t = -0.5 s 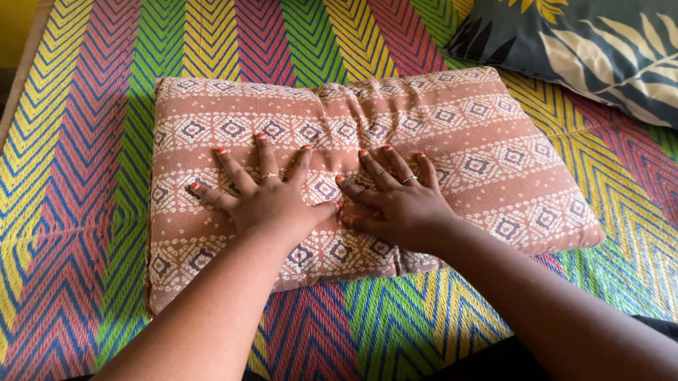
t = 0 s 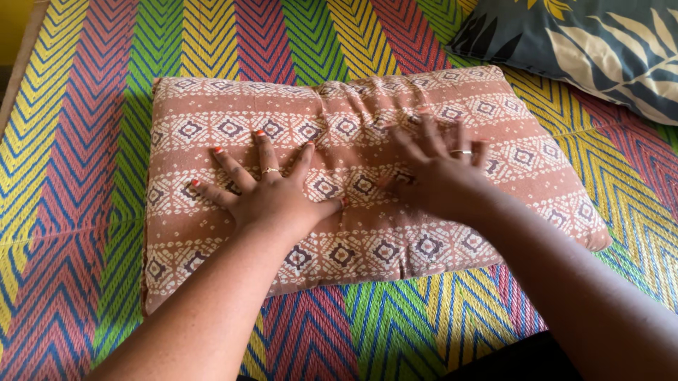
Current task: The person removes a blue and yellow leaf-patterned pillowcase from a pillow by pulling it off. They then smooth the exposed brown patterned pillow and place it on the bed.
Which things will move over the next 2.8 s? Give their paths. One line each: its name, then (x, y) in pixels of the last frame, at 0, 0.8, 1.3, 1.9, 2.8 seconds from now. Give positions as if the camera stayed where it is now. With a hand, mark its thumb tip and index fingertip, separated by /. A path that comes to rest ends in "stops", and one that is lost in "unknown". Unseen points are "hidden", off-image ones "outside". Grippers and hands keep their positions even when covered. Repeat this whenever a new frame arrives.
left hand: (342, 205)/(308, 143) (344, 206)/(306, 145) (341, 204)/(306, 145) (346, 207)/(304, 149) (293, 175)/(235, 137)
right hand: (379, 188)/(388, 123) (418, 192)/(453, 130) (386, 182)/(422, 117) (340, 232)/(349, 162) (340, 235)/(348, 165)

